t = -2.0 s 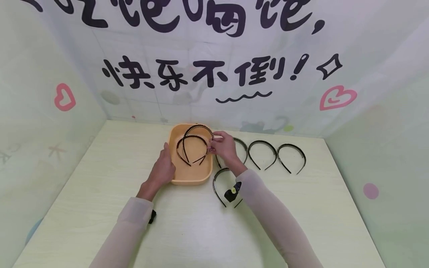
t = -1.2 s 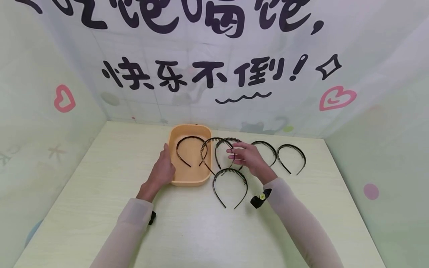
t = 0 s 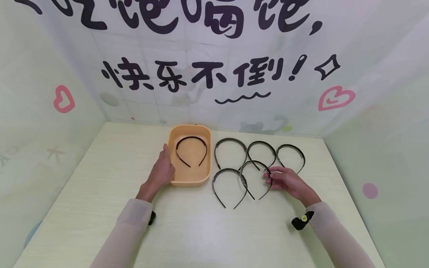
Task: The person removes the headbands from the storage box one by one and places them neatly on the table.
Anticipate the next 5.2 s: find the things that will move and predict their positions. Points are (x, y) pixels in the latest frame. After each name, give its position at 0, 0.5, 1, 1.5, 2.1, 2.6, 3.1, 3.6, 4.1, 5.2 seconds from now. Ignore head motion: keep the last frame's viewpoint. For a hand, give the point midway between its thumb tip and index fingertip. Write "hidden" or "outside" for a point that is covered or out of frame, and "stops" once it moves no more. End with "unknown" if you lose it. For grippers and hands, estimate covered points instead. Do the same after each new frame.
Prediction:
black toothed headband: (256, 179) (266, 186) stops
right hand: (263, 173) (272, 180) (273, 183) (274, 182) (274, 180) (271, 170) (250, 159) (221, 152) (197, 146) (187, 145)

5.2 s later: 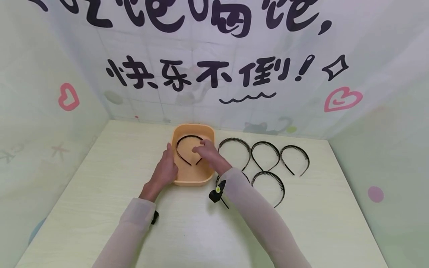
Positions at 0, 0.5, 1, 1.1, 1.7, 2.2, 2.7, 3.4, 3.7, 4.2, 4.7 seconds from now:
thin black toothed headband: (191, 150) (189, 147) (186, 150) (187, 149) (191, 147) (204, 147) (220, 151) (242, 158) (251, 162) (265, 167) (279, 171)
right hand: (190, 145) (190, 143) (188, 148) (188, 148) (199, 141) (212, 141) (228, 144) (250, 153) (259, 156) (273, 161) (287, 167)

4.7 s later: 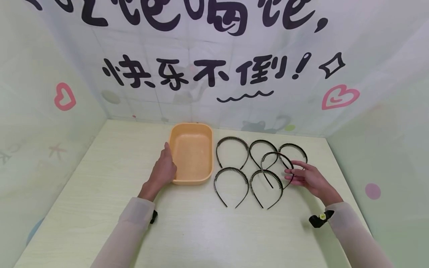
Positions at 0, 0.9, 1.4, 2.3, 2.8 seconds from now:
thin black toothed headband: (278, 170) (290, 182) (301, 186) (304, 194) (302, 193)
right hand: (285, 166) (296, 178) (308, 183) (312, 190) (311, 190)

